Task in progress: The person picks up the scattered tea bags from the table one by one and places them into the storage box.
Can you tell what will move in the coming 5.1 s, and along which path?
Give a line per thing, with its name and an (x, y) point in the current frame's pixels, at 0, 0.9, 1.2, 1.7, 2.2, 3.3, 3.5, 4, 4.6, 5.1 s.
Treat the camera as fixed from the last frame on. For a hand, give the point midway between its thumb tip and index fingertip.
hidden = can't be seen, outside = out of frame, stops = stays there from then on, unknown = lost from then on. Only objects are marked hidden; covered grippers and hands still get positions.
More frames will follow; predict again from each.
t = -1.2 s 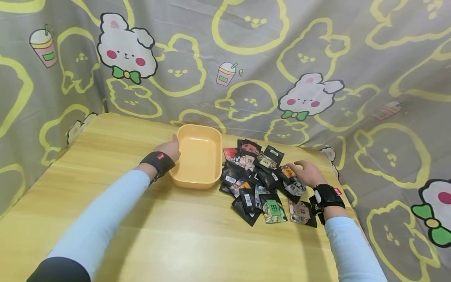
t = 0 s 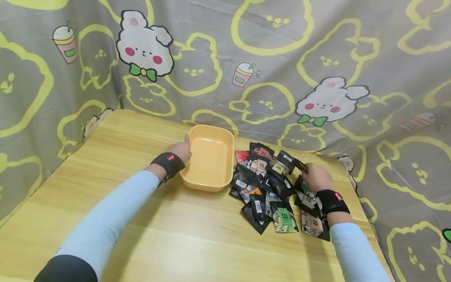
black tea bag with orange label: (302, 167) (211, 141) (202, 146) (204, 153) stops
black tea bag with teal label: (304, 187) (304, 187) (304, 187) (304, 187) hidden (305, 186) (303, 184) (304, 172) (253, 146) (210, 139)
right hand: (311, 174) (223, 144) (213, 147) (215, 151) (250, 143) (307, 186) (309, 186) (314, 176) (260, 144) (219, 141)

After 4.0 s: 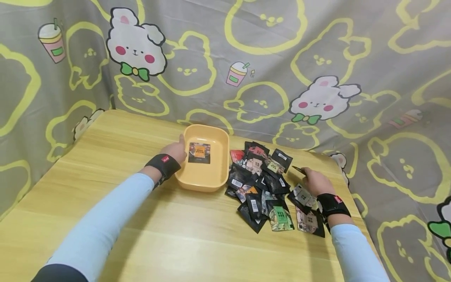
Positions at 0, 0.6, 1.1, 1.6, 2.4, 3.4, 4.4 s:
black tea bag with teal label: (299, 170) (247, 145) (203, 138) (197, 154) stops
black tea bag with white label: (303, 197) (303, 197) (303, 197) (303, 197) hidden (300, 194) (279, 165)
right hand: (309, 174) (255, 143) (214, 141) (204, 148) (280, 168) (303, 194) (290, 170)

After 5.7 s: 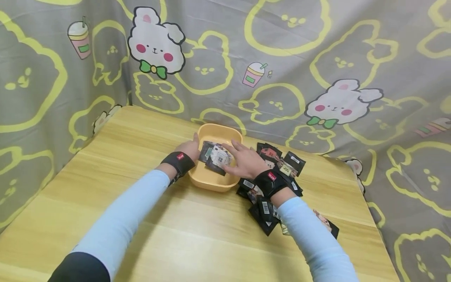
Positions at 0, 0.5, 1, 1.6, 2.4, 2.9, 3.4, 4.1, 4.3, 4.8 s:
black tea bag with pinkish-beige label: (327, 224) (327, 224) (327, 224) (324, 218) (323, 222) (322, 209) (302, 187) (260, 159) (243, 155) (212, 162)
right hand: (227, 155) (260, 165) (297, 184) (320, 215) (325, 225) (333, 213) (314, 192) (269, 161) (253, 154) (222, 157)

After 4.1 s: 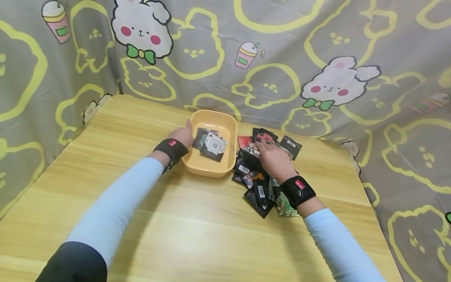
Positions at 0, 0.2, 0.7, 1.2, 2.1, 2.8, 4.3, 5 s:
black tea bag with pinkish-beige label: (254, 146) (235, 142) (200, 149) (201, 155) stops
black tea bag with yellow-green label: (283, 154) (283, 154) (283, 154) (281, 153) (277, 153) (275, 149) (239, 128) (216, 125)
right hand: (263, 147) (246, 141) (215, 144) (253, 148) (278, 154) (284, 155) (247, 130) (226, 126)

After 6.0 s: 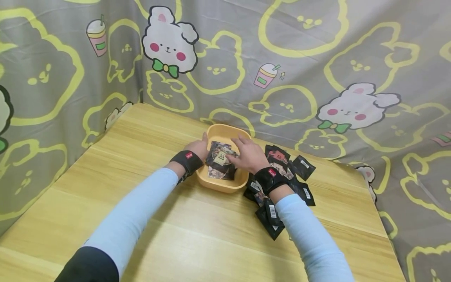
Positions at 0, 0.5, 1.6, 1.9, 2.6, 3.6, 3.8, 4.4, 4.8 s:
black tea bag with barcode: (302, 168) (302, 168) (302, 163) (301, 164) (300, 167) (302, 171) (303, 169) (294, 151) (265, 139)
right hand: (234, 147) (259, 153) (304, 162) (304, 165) (302, 169) (309, 175) (314, 173) (305, 153) (275, 141)

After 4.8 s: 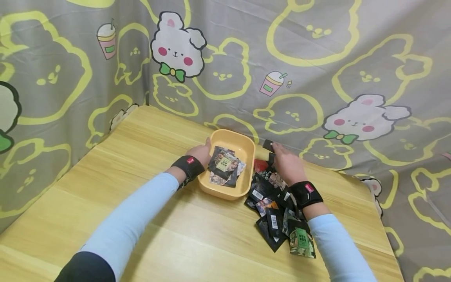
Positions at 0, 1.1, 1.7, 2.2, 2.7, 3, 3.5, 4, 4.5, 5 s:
black tea bag with barcode: (269, 146) (221, 162) stops
black tea bag with barcode: (259, 190) (259, 190) (259, 190) (259, 190) (259, 190) (259, 190) (259, 177) (266, 166) (253, 155) (230, 160)
right hand: (280, 149) (227, 160) (261, 155) (267, 174) (259, 186) (261, 185) (262, 181) (271, 171) (258, 159) (231, 158)

